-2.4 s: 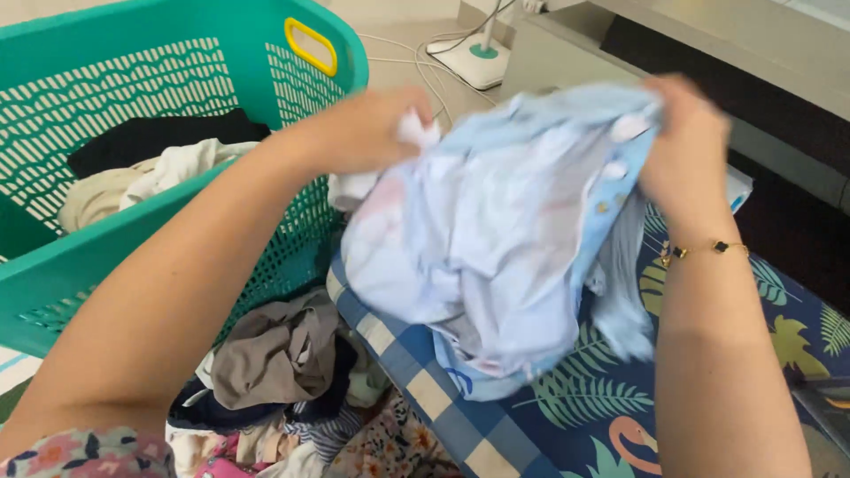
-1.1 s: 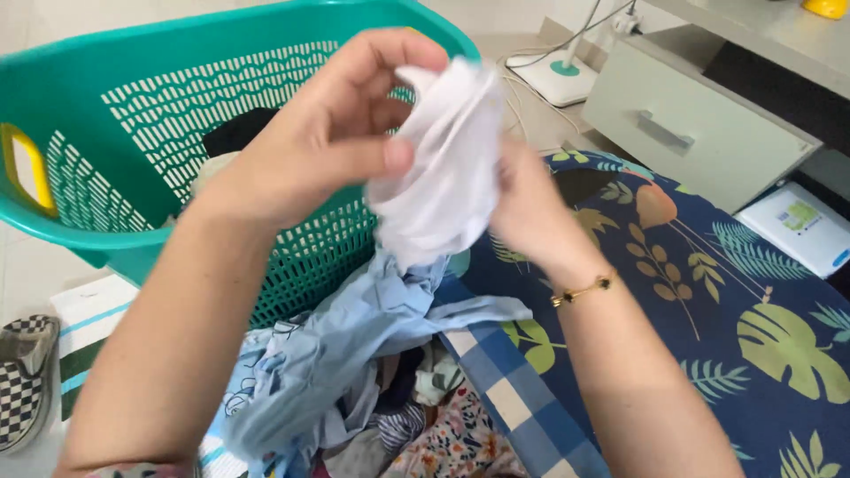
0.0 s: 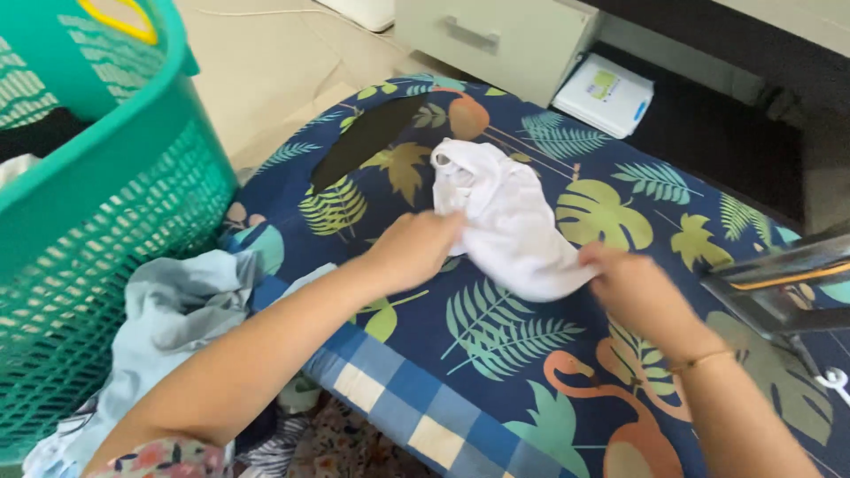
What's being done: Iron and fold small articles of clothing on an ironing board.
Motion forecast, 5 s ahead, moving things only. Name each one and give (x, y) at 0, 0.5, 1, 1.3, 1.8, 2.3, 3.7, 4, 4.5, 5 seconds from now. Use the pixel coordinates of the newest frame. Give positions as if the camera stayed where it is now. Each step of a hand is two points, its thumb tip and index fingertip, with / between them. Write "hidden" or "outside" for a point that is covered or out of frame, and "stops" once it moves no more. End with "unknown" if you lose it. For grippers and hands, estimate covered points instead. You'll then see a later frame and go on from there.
white tank top: (505, 219) (584, 166) (680, 68) (566, 225) (589, 213) (556, 252) (582, 233) (591, 249) (750, 169) (579, 247)
right hand: (598, 277)/(582, 260) outside outside (639, 355)/(633, 321) (529, 266)/(520, 245) (476, 194)/(469, 171) (807, 100)/(791, 77) (823, 154)/(841, 116) outside (650, 260)/(653, 226)

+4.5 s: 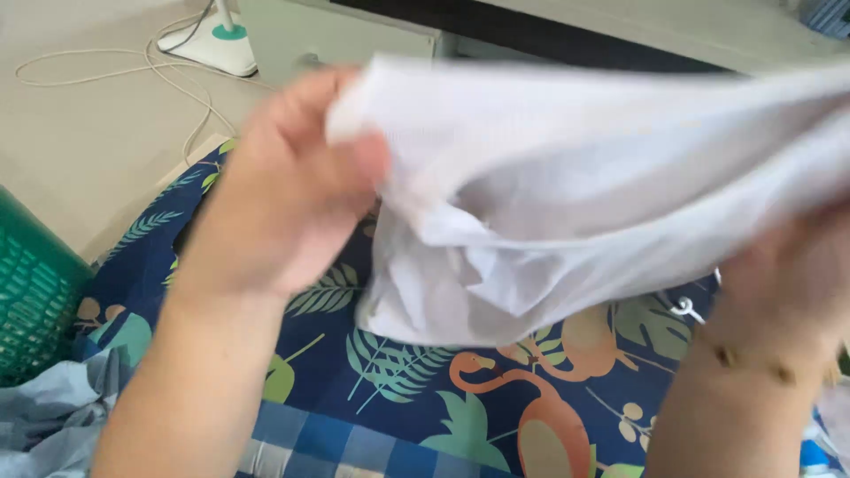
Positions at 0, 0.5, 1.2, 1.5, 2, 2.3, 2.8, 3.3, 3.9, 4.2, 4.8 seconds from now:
white tank top: (545, 193) (465, 265) (507, 199) (521, 184) (491, 158) (459, 128) (430, 210) (441, 262) (439, 281) (444, 312) (448, 320)
left hand: (377, 133)/(398, 97) (374, 273)/(378, 250) (442, 170)/(397, 134) (333, 123)/(347, 103) (234, 39)/outside (307, 58)/(304, 18) (271, 220)/(262, 199) (309, 246)/(317, 215) (288, 360)/(341, 359) (323, 406)/(343, 387) (360, 238)/(346, 233)
right hand: (828, 113)/(843, 85) (529, 262)/(527, 230) (664, 166)/(671, 148) (743, 136)/(749, 139) (773, 162)/(774, 138) (619, 50)/(629, 28) (608, 233)/(615, 224) (613, 269)/(588, 263) (619, 374)/(600, 356) (591, 392)/(594, 390) (537, 225)/(531, 218)

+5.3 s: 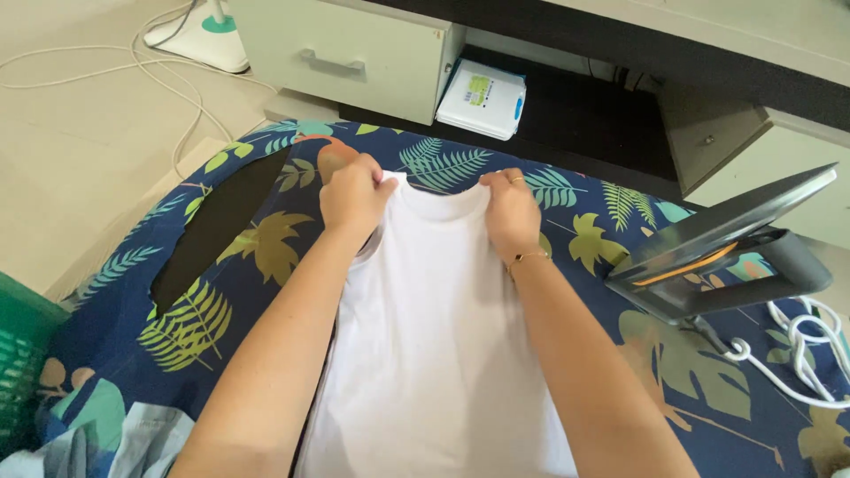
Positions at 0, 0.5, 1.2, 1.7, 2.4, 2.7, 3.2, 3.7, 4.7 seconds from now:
white tank top: (432, 339) (450, 340) (444, 368) (444, 359) stops
gray clothes iron: (724, 259) (724, 259) (724, 259) (724, 259) (724, 259) (724, 259) (724, 259) (724, 259) (477, 387)
white and blue spray bottle: outside outside outside outside outside outside (705, 454) outside hidden
left hand: (395, 183)/(378, 185) (381, 211)/(361, 191) (431, 352)/(428, 290) outside/(665, 439) (321, 384)/(292, 368) (331, 415)/(300, 355) (320, 407)/(323, 389) (324, 406)/(323, 394) (313, 409)/(312, 408)
right hand: (495, 193)/(482, 184) (516, 237)/(521, 225) (470, 339)/(476, 282) outside outside outside (648, 429)/(631, 395) outside/(695, 456) (504, 367)/(487, 328)

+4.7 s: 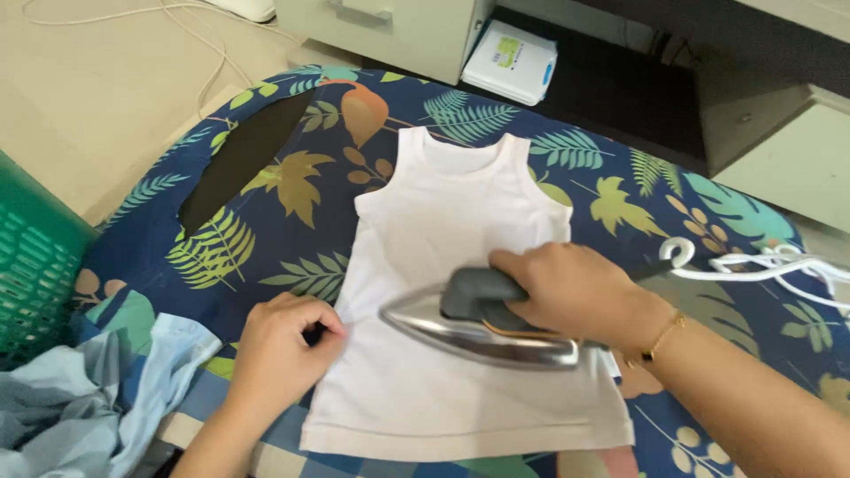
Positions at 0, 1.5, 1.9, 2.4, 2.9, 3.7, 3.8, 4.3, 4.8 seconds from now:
white tank top: (445, 272) (445, 272) (445, 272) (445, 272) (473, 314) (482, 173) (492, 135) (482, 255) (495, 291)
gray clothes iron: (489, 319) (559, 203) (443, 399) (589, 265) (682, 271) (749, 303) (749, 303) (749, 303) (693, 293)
left hand: (336, 331)/(336, 330) (344, 330)/(341, 320) (243, 281)/(246, 279) (309, 285)/(318, 276) (536, 217)/(550, 215) (406, 6)/(402, 1) outside (380, 332)/(381, 316) (427, 246)/(395, 183)
right hand: (514, 306)/(500, 272) (574, 188)/(576, 172) (484, 396)/(457, 354) (615, 229)/(619, 212) (642, 301)/(671, 292) (707, 96)/(707, 91) (711, 68)/(709, 59) (628, 367)/(621, 349) (684, 262)/(713, 251)

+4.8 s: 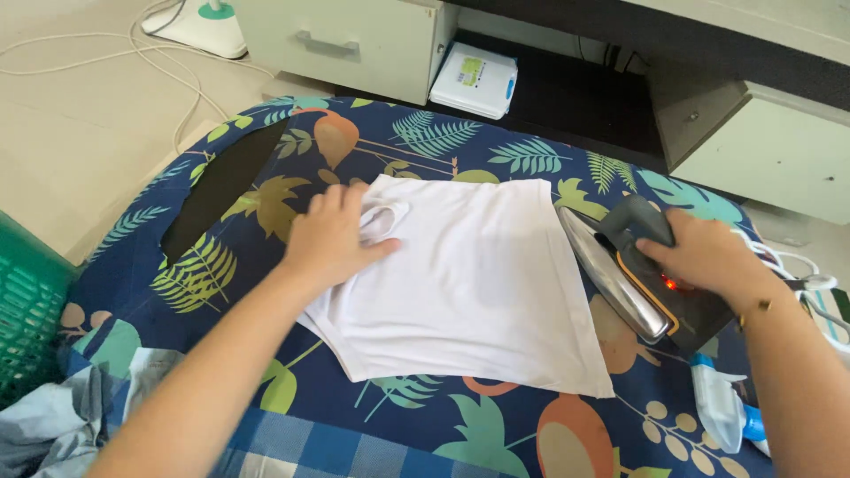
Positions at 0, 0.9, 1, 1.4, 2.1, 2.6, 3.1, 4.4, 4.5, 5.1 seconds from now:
white tank top: (458, 285) (419, 295) (418, 295) (396, 299) (372, 267) (372, 267) (372, 267) (397, 243) (395, 243) (404, 254)
gray clothes iron: (640, 272) (484, 251) (445, 239) (383, 224) (474, 324) (402, 301) (414, 261) (641, 256) stops
left hand: (395, 249)/(360, 191) (308, 292)/(276, 253) (289, 304)/(274, 264) (251, 290)/(235, 278) (332, 227)/(334, 203) (219, 168)/(241, 162) (269, 283)/(273, 263) (249, 268)/(231, 249) (248, 279)/(236, 257) (329, 272)/(325, 254)
right hand: (639, 246)/(665, 234) (513, 241)/(508, 232) (476, 225)/(466, 213) (413, 206)/(400, 194) (519, 316)/(504, 292) (448, 295)/(421, 274) (441, 243)/(441, 216) (529, 319)/(510, 293) (535, 326)/(521, 301) (551, 303)/(551, 286)

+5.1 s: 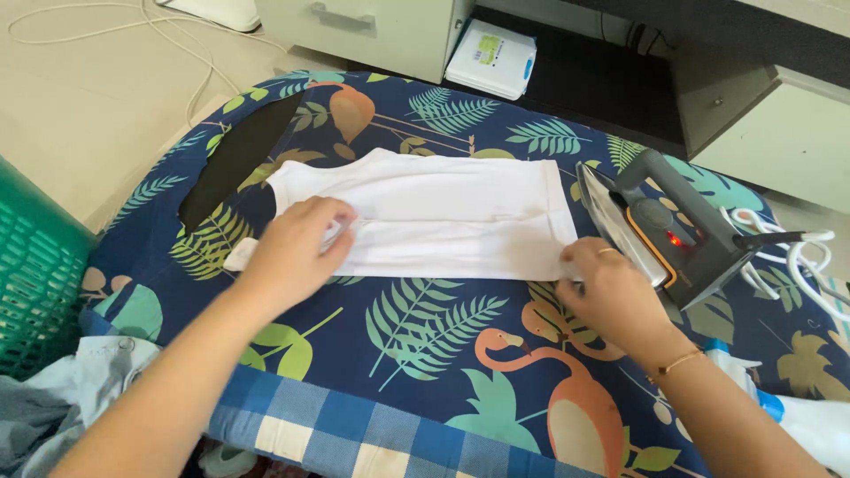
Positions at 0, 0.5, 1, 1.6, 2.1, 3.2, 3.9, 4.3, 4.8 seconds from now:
white tank top: (425, 219) (428, 222) (446, 221) (434, 235) (427, 250) (423, 245) (423, 245) (410, 244) (381, 238)
gray clothes iron: (657, 228) (657, 228) (657, 228) (657, 228) (657, 228) (473, 215) (641, 222) (660, 225) (660, 225)
left hand: (350, 238)/(346, 221) (376, 239)/(370, 229) (377, 193)/(380, 165) (380, 249)/(374, 232) (365, 218)/(364, 189) (327, 206)/(319, 177) (420, 263)/(425, 214) (478, 266)/(471, 249) (390, 237)/(396, 175)
right hand: (565, 275)/(565, 259) (578, 269)/(575, 263) (558, 220)/(545, 202) (566, 243)/(549, 234) (545, 277)/(540, 258) (490, 203)/(478, 176) (639, 208)/(656, 174) (547, 250)/(575, 254) (449, 226)/(481, 230)

